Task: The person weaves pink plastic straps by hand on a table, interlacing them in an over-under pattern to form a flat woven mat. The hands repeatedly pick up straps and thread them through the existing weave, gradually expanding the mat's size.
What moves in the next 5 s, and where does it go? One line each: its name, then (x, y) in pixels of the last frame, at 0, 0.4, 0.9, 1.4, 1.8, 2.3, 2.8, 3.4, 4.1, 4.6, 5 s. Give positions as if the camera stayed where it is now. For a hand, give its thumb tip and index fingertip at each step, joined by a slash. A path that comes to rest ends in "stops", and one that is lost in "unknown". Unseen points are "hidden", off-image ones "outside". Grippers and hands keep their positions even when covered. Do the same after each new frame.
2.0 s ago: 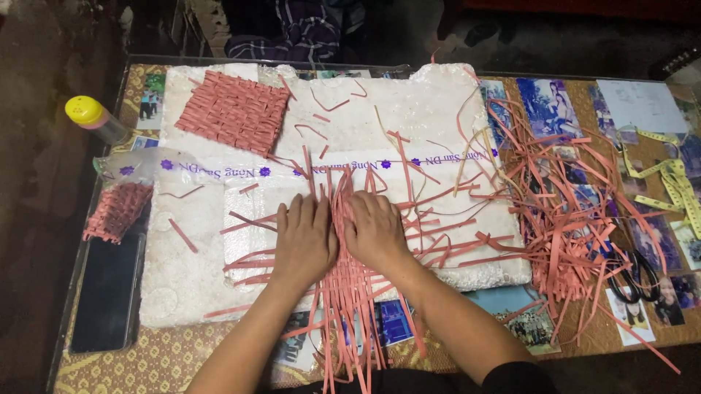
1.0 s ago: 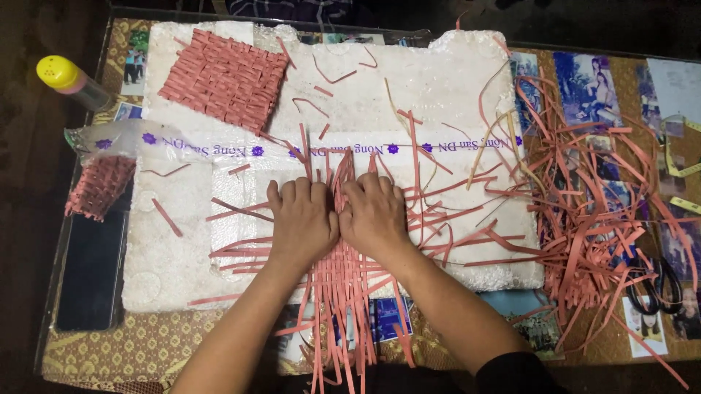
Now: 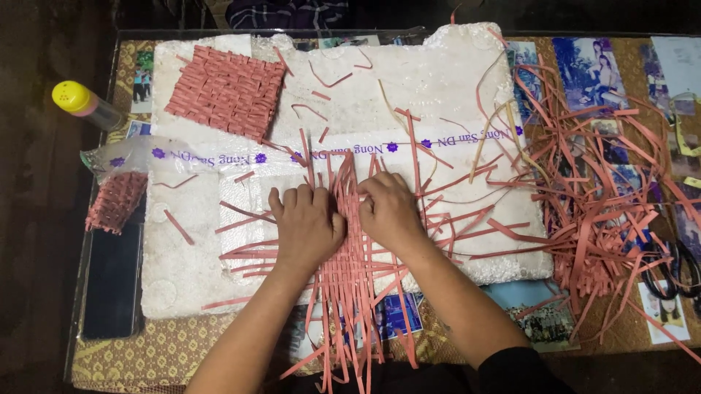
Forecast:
partly woven pink strap mat with loose ends: (346, 246) (348, 248) (347, 248) (349, 247) (351, 250) (344, 250) (349, 260) (340, 282) (356, 283) (324, 264) (333, 254)
left hand: (336, 218)/(322, 203) (343, 214)/(323, 199) (334, 216)/(322, 201) (336, 215)/(325, 201) (331, 235)/(331, 206) (328, 242)/(314, 216) (320, 231)/(313, 219) (284, 257)/(280, 251) (306, 332)/(306, 331) (318, 306)/(316, 280) (354, 273)/(327, 238)
right hand: (369, 201)/(358, 194) (364, 207)/(356, 196) (361, 207)/(354, 197) (364, 205)/(356, 200) (366, 205)/(358, 202) (408, 308)/(398, 292) (391, 328)/(376, 314) (402, 341)/(392, 324) (417, 266)/(425, 246) (375, 236)/(379, 223) (383, 239)/(367, 216)

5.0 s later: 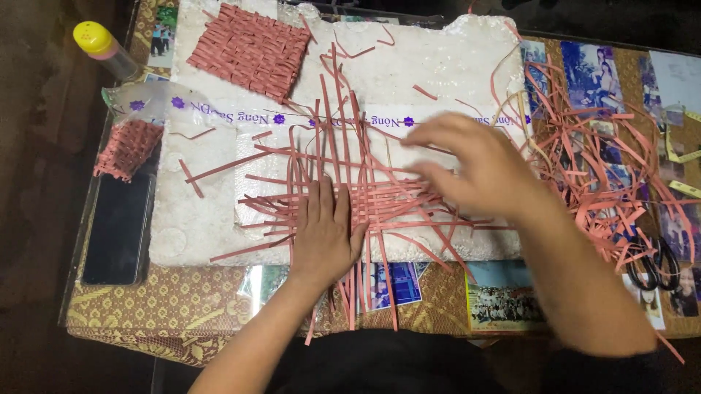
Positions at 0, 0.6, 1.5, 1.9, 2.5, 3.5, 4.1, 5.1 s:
partly woven pink strap mat with loose ends: (348, 205) (344, 210) (369, 220) (369, 217) (369, 213) (368, 215) (371, 213) (375, 211)
left hand: (369, 222)/(343, 191) (361, 233)/(336, 190) (319, 224)/(316, 205) (317, 260)/(308, 260) (322, 263)/(316, 255) (338, 265)/(335, 252) (335, 262)/(327, 245) (341, 243)/(346, 221)
right hand: (413, 172)/(398, 151) (357, 210)/(355, 190) (382, 226)/(382, 201) (329, 214)/(320, 208) (331, 219)/(312, 213) (336, 216)/(323, 213) (322, 222)/(319, 208) (327, 226)/(325, 215)

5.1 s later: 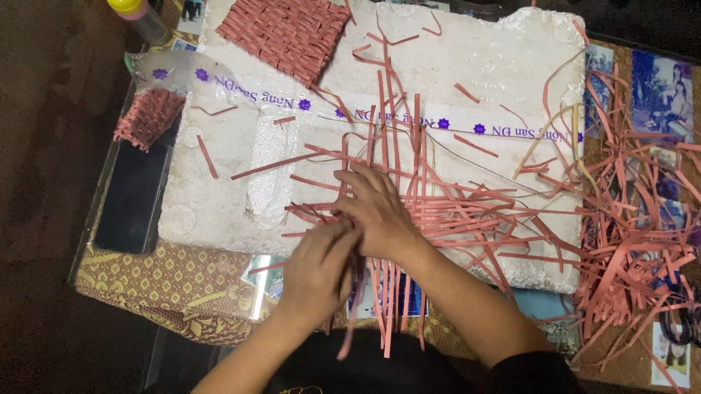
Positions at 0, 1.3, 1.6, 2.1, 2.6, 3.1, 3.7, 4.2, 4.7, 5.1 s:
left hand: (348, 251)/(356, 229) (334, 257)/(334, 242) (336, 257)/(336, 244) (340, 260)/(342, 245) (328, 230)/(332, 217) (318, 217)/(320, 214) (335, 222)/(336, 216) (329, 193)/(331, 186) (334, 198)/(337, 190) (338, 194)/(339, 196)
right hand: (337, 228)/(336, 216) (346, 219)/(335, 212) (346, 217)/(334, 212) (369, 205)/(358, 197) (354, 236)/(362, 203) (354, 235)/(364, 204) (357, 232)/(365, 202) (359, 233)/(371, 203) (355, 232)/(375, 192) (355, 232)/(375, 193)

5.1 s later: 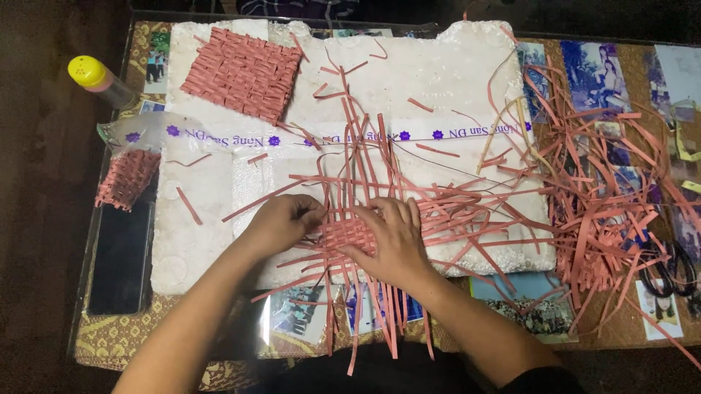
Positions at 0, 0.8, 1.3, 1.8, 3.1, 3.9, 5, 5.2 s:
left hand: (321, 217)/(323, 219) (292, 233)/(296, 228) (316, 267)/(320, 261) (326, 275)/(323, 258) (329, 271)/(329, 253) (311, 254)/(316, 240) (337, 281)/(332, 272) (331, 274)/(332, 267)
right hand: (344, 249)/(355, 210) (340, 248)/(351, 211) (343, 248)/(352, 212) (347, 249)/(356, 212) (344, 240)/(332, 234) (340, 231)/(328, 230) (362, 251)/(378, 208) (362, 251)/(378, 208)

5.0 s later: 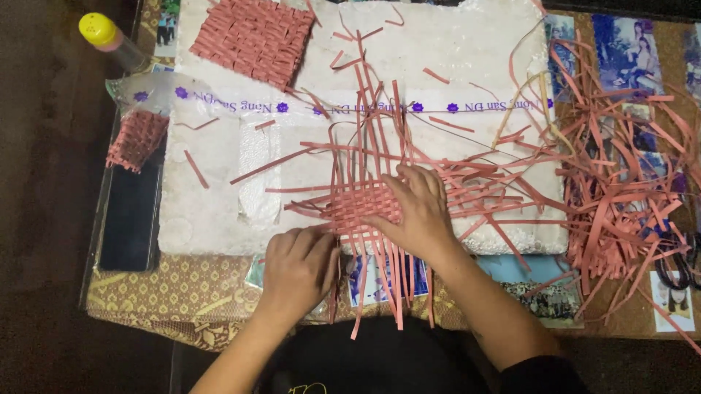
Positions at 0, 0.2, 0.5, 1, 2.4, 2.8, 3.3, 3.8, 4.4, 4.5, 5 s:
partly woven pink strap mat with loose ends: (372, 204) (373, 206) (372, 206) (374, 203) (375, 203) (374, 201) (376, 201) (379, 203) (391, 203) stops
left hand: (338, 248)/(333, 239) (333, 242)/(334, 235) (338, 239)/(335, 234) (338, 235)/(338, 230) (345, 231)/(336, 229) (347, 230)/(339, 230) (347, 234)/(336, 219) (355, 237)/(337, 215) (346, 242)/(357, 230) (347, 242)/(358, 229) (356, 232)/(360, 226)
right hand: (365, 221)/(384, 178) (365, 221)/(384, 179) (365, 220)/(384, 179) (366, 217)/(384, 179) (323, 186)/(328, 179) (326, 178)/(335, 184) (350, 178)/(349, 161) (384, 197)/(388, 178) (427, 245)/(419, 229) (425, 242)/(418, 231) (425, 235)/(420, 233)

